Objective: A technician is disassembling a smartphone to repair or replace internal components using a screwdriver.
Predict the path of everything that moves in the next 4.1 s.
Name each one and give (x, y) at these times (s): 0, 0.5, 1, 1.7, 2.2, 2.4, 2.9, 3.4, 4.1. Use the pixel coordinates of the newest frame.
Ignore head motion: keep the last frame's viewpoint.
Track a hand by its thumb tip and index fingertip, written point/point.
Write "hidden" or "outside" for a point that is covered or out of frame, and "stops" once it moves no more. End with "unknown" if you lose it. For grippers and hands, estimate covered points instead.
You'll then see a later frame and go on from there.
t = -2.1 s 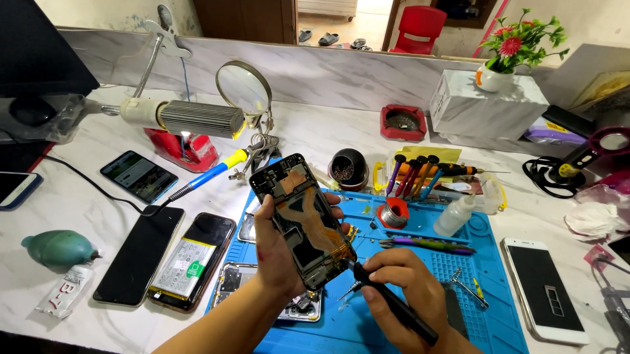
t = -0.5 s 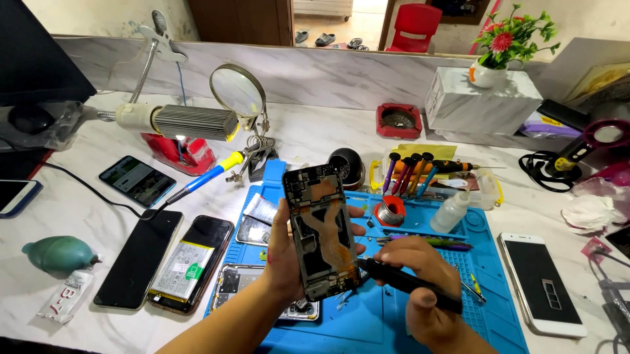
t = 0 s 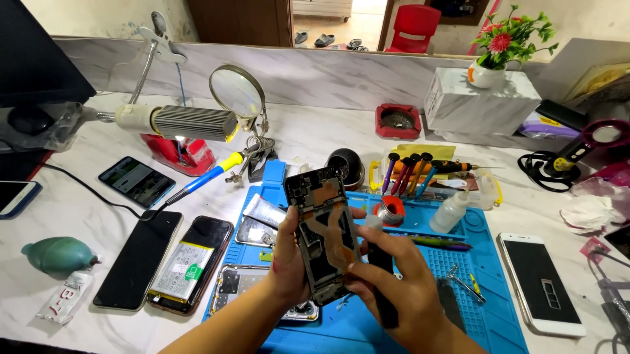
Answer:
smartphone chassis with circuit board: (324, 235) (344, 247) (337, 250) (328, 245) (328, 244) (328, 245) (326, 245) (342, 249) (335, 254)
black-handled pry tool: (381, 275) (380, 272) (455, 253) (439, 257) (435, 260) (435, 261) (428, 275) (367, 298) (394, 279)
left hand: (291, 208)/(356, 212) (357, 257)/(373, 229) (315, 224)/(368, 224) (294, 214)/(358, 216) (295, 213)/(358, 216) (294, 214)/(360, 218) (296, 220)/(362, 219) (308, 253)/(373, 235) (289, 241)/(361, 222)
right hand: (352, 282)/(350, 267) (354, 277)/(357, 257) (429, 245)/(433, 226) (406, 254)/(406, 240) (399, 257)/(401, 245) (399, 259)/(401, 247) (405, 263)/(397, 256) (342, 296)/(358, 277) (370, 267)/(376, 276)

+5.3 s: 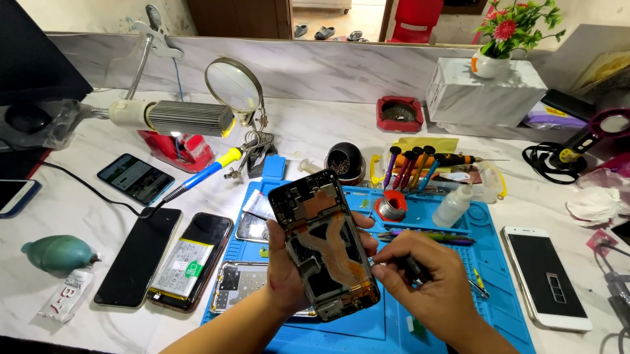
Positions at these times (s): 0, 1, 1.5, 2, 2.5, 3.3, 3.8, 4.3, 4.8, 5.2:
smartphone chassis with circuit board: (324, 245) (320, 247) (320, 248) (319, 246) (319, 247) (319, 246) (319, 245) (323, 241) (327, 240) (311, 230)
black-handled pry tool: (408, 267) (405, 268) (404, 269) (404, 268) (404, 269) (403, 269) (403, 268) (398, 264) (392, 262) (384, 272)
left hand: (269, 221)/(367, 221) (266, 229)/(364, 225) (266, 229)/(365, 226) (267, 227)/(365, 225) (268, 228)/(364, 225) (267, 227)/(364, 224) (268, 224)/(364, 223) (275, 206)/(353, 212) (276, 198)/(352, 212) (269, 201)/(325, 204)
right hand: (374, 266)/(375, 264) (375, 262)/(377, 269) (375, 261)/(375, 269) (373, 262)/(376, 271) (375, 263)/(374, 270) (373, 262)/(374, 272) (373, 262)/(374, 269) (372, 261)/(368, 260) (369, 259)/(364, 258) (361, 270)/(357, 249)

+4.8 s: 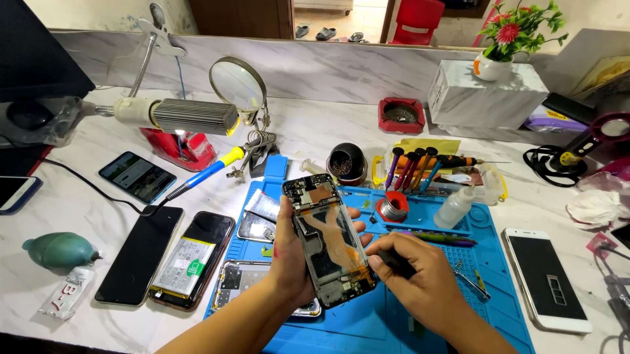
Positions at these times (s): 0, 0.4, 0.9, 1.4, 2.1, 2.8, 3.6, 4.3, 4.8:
smartphone chassis with circuit board: (329, 240) (313, 230) (333, 240) (355, 248) (356, 270) (354, 274) (355, 277) (354, 275) (352, 272)
phone display panel with copper backing: hidden hidden hidden (352, 248) (355, 273) (354, 275) (354, 278) (353, 276) (351, 273)
black-handled pry tool: (394, 263) (386, 273) (417, 260) (446, 275) (454, 286) (431, 295) (443, 289) (438, 298) (428, 294)
left hand: (279, 197)/(354, 213) (272, 200)/(327, 204) (343, 222)/(329, 193) (377, 254)/(350, 221) (385, 261)/(355, 224) (355, 236)/(340, 225) (323, 223)/(340, 239) (320, 224)/(338, 236) (326, 219)/(339, 237)
right hand: (371, 259)/(366, 258) (363, 270)/(359, 249) (420, 238)/(394, 256) (404, 260)/(419, 237) (411, 259)/(421, 239) (395, 263)/(406, 258) (396, 269)/(395, 257) (394, 272)/(395, 262) (389, 273)/(387, 265)

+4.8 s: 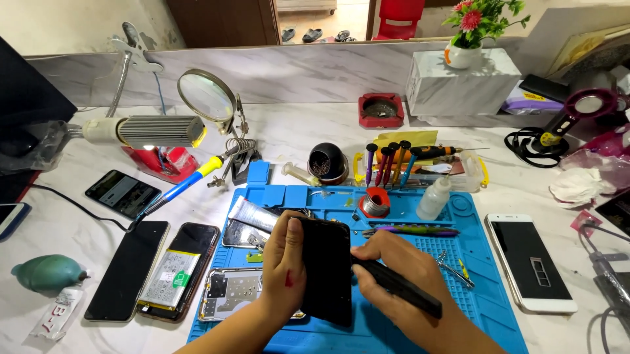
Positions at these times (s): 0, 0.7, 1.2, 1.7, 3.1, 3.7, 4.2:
black-handled pry tool: (396, 285) (383, 318) (405, 288) (422, 264) (403, 313) (395, 296) (396, 267)
left hand: (295, 220)/(312, 236) (290, 221)/(311, 236) (287, 233)/(306, 240) (304, 246)/(316, 247) (307, 237)/(325, 237) (313, 251)/(316, 234) (304, 256)/(307, 220)
right hand: (358, 268)/(355, 261) (345, 282)/(346, 277) (358, 267)/(363, 259) (371, 256)/(380, 250) (353, 285)/(356, 279) (351, 281)/(356, 273) (351, 267)/(363, 266)

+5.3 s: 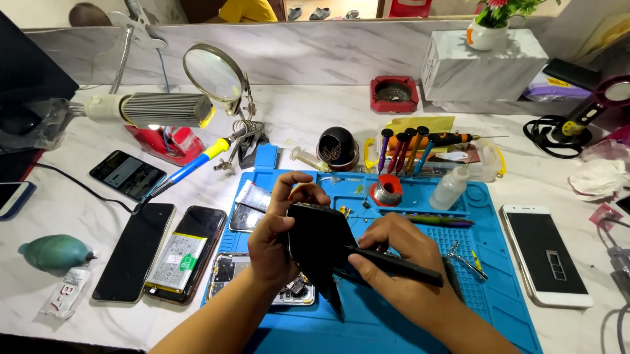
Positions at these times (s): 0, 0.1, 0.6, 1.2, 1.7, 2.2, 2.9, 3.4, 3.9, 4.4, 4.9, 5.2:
smartphone chassis with circuit board: (328, 248) (327, 249) (356, 241) (372, 231) (342, 230) (305, 212) (279, 211) (276, 231) (266, 219) (269, 217) stops
phone display panel with copper backing: (317, 253) (317, 254) (343, 228) (336, 233) (313, 221) (280, 216) hidden hidden hidden hidden hidden hidden
black-handled pry tool: (392, 265) (390, 268) (397, 251) (416, 255) (444, 244) (415, 259) (367, 294) (369, 295) (372, 299) (360, 300) stops
left hand: (289, 224)/(309, 183) (289, 224)/(311, 181) (316, 227)/(309, 166) (346, 250)/(354, 224) (332, 225)/(377, 210) (285, 201)/(326, 173) (252, 213)/(296, 174) (273, 223)/(316, 200) (241, 218)/(285, 186) (246, 213)/(285, 183) (244, 211)/(275, 169) (249, 212)/(275, 169)
right hand: (353, 256)/(364, 252) (350, 260)/(361, 254) (361, 242)/(366, 230) (375, 243)/(386, 230) (436, 229)/(406, 222) (376, 245)/(380, 225) (348, 270)/(356, 263) (344, 265)/(358, 262) (346, 277)/(349, 265) (344, 277)/(344, 265) (331, 280)/(335, 283) (340, 280)/(341, 274)

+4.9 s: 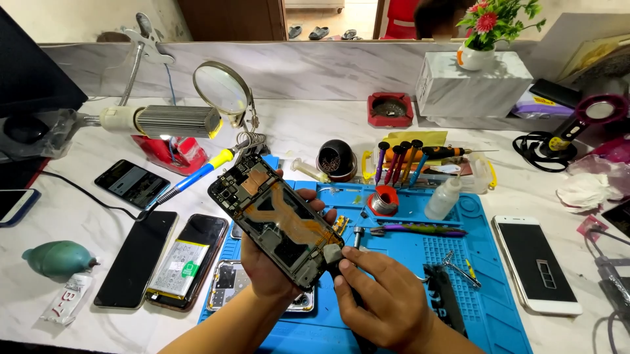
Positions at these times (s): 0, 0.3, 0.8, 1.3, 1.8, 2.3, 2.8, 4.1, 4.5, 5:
smartphone chassis with circuit board: (277, 221) (277, 222) (275, 222) (277, 224) (277, 222) (310, 218) (356, 185) (377, 172) (363, 179) (380, 170)
phone display panel with copper backing: hidden hidden hidden hidden hidden (279, 219) (303, 217) (300, 209) (303, 214) (310, 212)
black-handled pry tool: (354, 303) (358, 305) (358, 302) (349, 306) (360, 302) (358, 297) (424, 240) (441, 224) (431, 239) (445, 222)
left hand: (250, 216)/(280, 176) (254, 217)/(280, 176) (259, 216)/(279, 178) (261, 214)/(283, 180) (258, 215)/(282, 178) (317, 221)/(325, 194) (310, 221)/(317, 204) (301, 211)/(310, 171) (304, 208)/(316, 176) (306, 202)/(328, 194)
right hand: (332, 282)/(336, 285) (341, 283)/(342, 277) (343, 278)/(346, 267) (332, 276)/(337, 285) (345, 284)/(355, 280) (339, 275)/(350, 249) (388, 227)/(382, 219) (400, 215)/(396, 207) (395, 223)/(390, 214) (406, 210)/(401, 205)

